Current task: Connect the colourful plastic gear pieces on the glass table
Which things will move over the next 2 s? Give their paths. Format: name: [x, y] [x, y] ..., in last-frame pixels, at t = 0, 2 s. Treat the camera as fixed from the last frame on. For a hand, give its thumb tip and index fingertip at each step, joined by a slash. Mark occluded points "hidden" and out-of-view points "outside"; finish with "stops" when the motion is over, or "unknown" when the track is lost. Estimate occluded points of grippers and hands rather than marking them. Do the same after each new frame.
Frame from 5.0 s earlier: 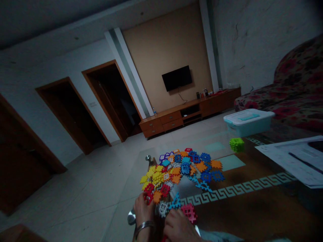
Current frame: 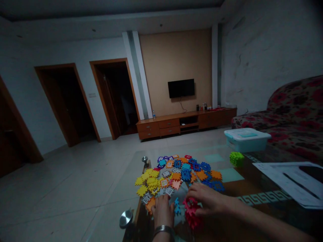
stack of red gear pieces: [193, 215] [193, 205]
left hand: [170, 206]/[172, 200] [150, 180]/[152, 181]
right hand: [195, 216]/[186, 203] [179, 175]/[176, 175]

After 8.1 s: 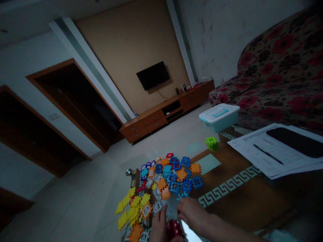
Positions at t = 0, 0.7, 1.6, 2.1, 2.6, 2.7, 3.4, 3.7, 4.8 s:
stack of red gear pieces: [175, 230] hidden hidden hidden hidden hidden [166, 226] [170, 226] [171, 234]
red gear piece: hidden [174, 165] [177, 170] [175, 174] [175, 174] [175, 174] [175, 174] [175, 180] [164, 222]
left hand: [173, 240]/[164, 206] [162, 193]/[162, 183] [161, 177]/[165, 177] unknown
right hand: [182, 216]/[180, 219] [179, 168]/[180, 168] [178, 178]/[171, 175] unknown

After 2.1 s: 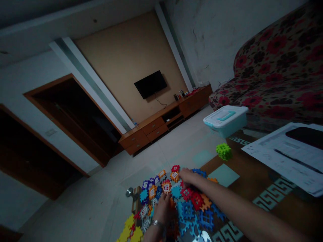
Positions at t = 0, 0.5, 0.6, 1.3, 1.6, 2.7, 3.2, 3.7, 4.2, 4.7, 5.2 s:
red gear piece: [197, 200] [197, 200] [197, 200] [197, 200] [197, 200] [197, 200] [196, 207] [195, 214] outside hidden hidden
red gear piece: [187, 194] [187, 194] [187, 194] [187, 194] [189, 207] outside hidden hidden hidden hidden hidden

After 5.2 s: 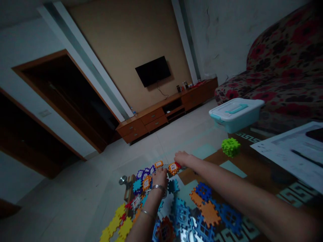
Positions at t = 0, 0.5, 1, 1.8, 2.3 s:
red gear piece with window: [178, 164] [191, 220] hidden hidden hidden
red gear piece with white centre: [166, 181] [168, 182] outside hidden hidden
left hand: [165, 180]/[168, 173] [167, 180]/[168, 173] [155, 240]/[160, 221] outside outside
right hand: [180, 165]/[177, 164] outside/[179, 208] outside outside outside

